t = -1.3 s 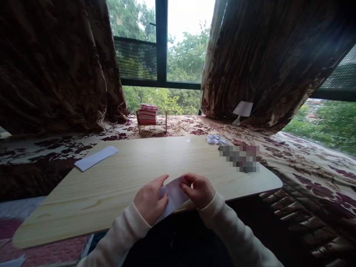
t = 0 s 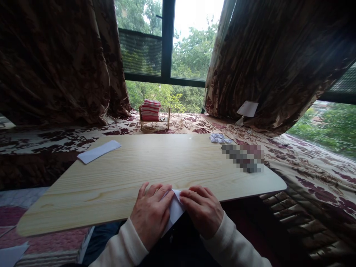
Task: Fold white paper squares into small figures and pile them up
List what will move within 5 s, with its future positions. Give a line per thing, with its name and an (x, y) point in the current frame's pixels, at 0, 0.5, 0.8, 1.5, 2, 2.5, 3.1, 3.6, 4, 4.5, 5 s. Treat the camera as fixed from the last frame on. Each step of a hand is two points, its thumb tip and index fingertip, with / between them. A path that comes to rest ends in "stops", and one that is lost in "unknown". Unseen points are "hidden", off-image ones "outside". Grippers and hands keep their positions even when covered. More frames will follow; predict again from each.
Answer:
white paper square: (174, 209) (173, 198) (173, 198) (173, 198) (176, 195) (173, 198) (173, 197) (173, 198) (173, 199) (175, 196) (177, 198)
left hand: (168, 202)/(177, 192) (174, 211)/(176, 193) (174, 211)/(175, 195) (173, 210)/(175, 196) (172, 210)/(175, 197) (170, 211)/(173, 200) (170, 210)/(174, 199) (169, 211)/(173, 200) (170, 212)/(174, 199) (179, 206)/(182, 188) (181, 207)/(179, 187)
right hand: (183, 196)/(178, 197) (181, 191)/(177, 193) (181, 191)/(178, 193) (181, 192)/(179, 194) (185, 176)/(182, 177) (180, 191)/(179, 192) (180, 194)/(178, 195) (181, 196)/(178, 196) (183, 198)/(178, 195) (183, 202)/(176, 193) (184, 203)/(176, 194)

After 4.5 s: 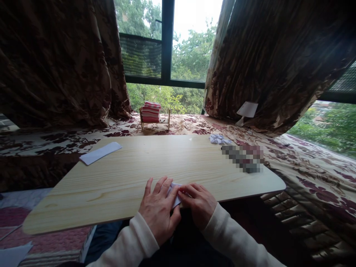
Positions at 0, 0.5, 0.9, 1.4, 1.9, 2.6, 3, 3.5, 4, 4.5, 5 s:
white paper square: (175, 196) (177, 198) (177, 199) (182, 194) (187, 202) (188, 203) (187, 203) (180, 205) (175, 198) (174, 196) (174, 195)
left hand: (179, 206)/(181, 188) (181, 207)/(179, 187) (181, 211)/(181, 187) (184, 213)/(181, 189) (182, 207)/(183, 195) (179, 216)/(184, 196) (179, 218)/(184, 196) (172, 213)/(179, 195) (167, 214)/(176, 197) stops
right hand: (183, 202)/(176, 193) (183, 203)/(176, 194) (182, 194)/(178, 189) (202, 194)/(197, 188) (194, 199)/(186, 189) (180, 183)/(175, 177) (181, 179)/(179, 179) (178, 189)/(176, 192) (176, 191)/(175, 196) (176, 192)/(175, 197) (175, 196)/(175, 202)

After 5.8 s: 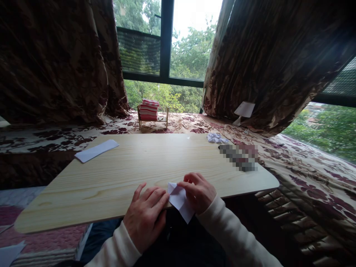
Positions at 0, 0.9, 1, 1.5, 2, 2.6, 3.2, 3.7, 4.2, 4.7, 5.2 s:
white paper square: (180, 200) (181, 200) (181, 199) (179, 200) (179, 202) (179, 201) (176, 201) (177, 200) (173, 195) (175, 195) (172, 194)
left hand: (166, 208)/(173, 197) (167, 206)/(174, 202) (167, 206)/(173, 202) (169, 206)/(178, 192) (174, 204)/(177, 188) (170, 203)/(175, 192) (170, 204)/(171, 189) (171, 202)/(170, 191) (170, 204)/(174, 196) (170, 204)/(176, 199) (170, 204)/(175, 198)
right hand: (189, 188)/(178, 185) (183, 184)/(177, 182) (185, 185)/(176, 181) (179, 186)/(177, 186) (178, 186)/(178, 187) (179, 186)/(178, 186) (177, 188)/(177, 188) (181, 188)/(180, 188) (177, 189)/(177, 189) (178, 190)/(176, 189) (175, 194)/(173, 193)

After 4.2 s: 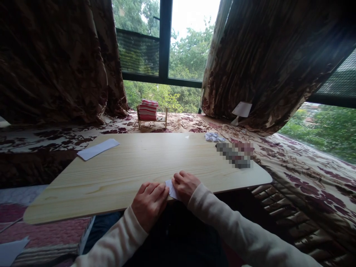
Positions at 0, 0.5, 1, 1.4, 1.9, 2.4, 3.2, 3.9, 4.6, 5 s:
white paper square: (171, 189) (173, 189) (170, 188) (176, 189) (181, 183) (181, 191) (181, 190) (178, 190) (176, 188) (176, 187)
left hand: (169, 197)/(172, 190) (168, 197)/(174, 192) (168, 197)/(174, 192) (167, 197)/(173, 193) (170, 204)/(179, 192) (169, 207)/(180, 197) (169, 203)/(180, 196) (169, 202)/(178, 192) (169, 199)/(177, 189) (169, 198)/(177, 189)
right hand: (175, 184)/(175, 184) (176, 185)/(174, 184) (173, 188)/(172, 188) (180, 183)/(177, 181) (210, 184)/(205, 176) (182, 191)/(182, 180) (182, 182)/(179, 179) (182, 183)/(179, 184) (181, 187)/(178, 187) (182, 186)/(179, 190)

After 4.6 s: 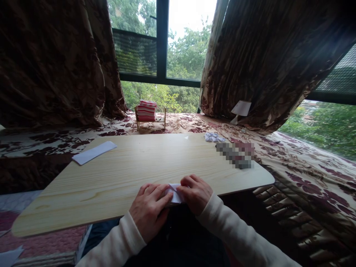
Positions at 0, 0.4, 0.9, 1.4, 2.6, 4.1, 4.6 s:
left hand: (167, 206)/(176, 195) (167, 205)/(176, 194) (167, 205)/(176, 194) (166, 205)/(175, 194) (173, 215)/(178, 190) (169, 204)/(175, 195) (169, 204)/(174, 195)
right hand: (180, 192)/(177, 193) (181, 191)/(178, 195) (181, 194)/(177, 197) (181, 197)/(178, 199) (184, 202)/(175, 194) (181, 195)/(179, 198) (180, 196)/(178, 200)

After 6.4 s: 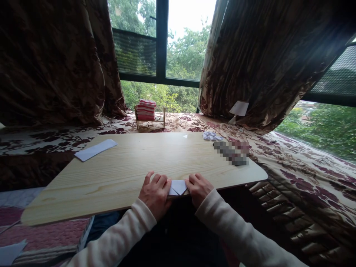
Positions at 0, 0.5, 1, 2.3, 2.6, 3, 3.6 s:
white paper square: (177, 188) (175, 190) (173, 184) (168, 183) stops
left hand: (171, 196)/(172, 181) (170, 196)/(172, 185) (171, 199)/(170, 181) (164, 201)/(170, 187) (163, 203)/(170, 189) (162, 204)/(169, 193) (160, 203)/(168, 191)
right hand: (190, 184)/(186, 182) (181, 189)/(180, 182) (172, 175)/(170, 176) (171, 185)/(168, 186) (170, 186)/(167, 189) (168, 186)/(166, 190) (176, 194)/(164, 193)

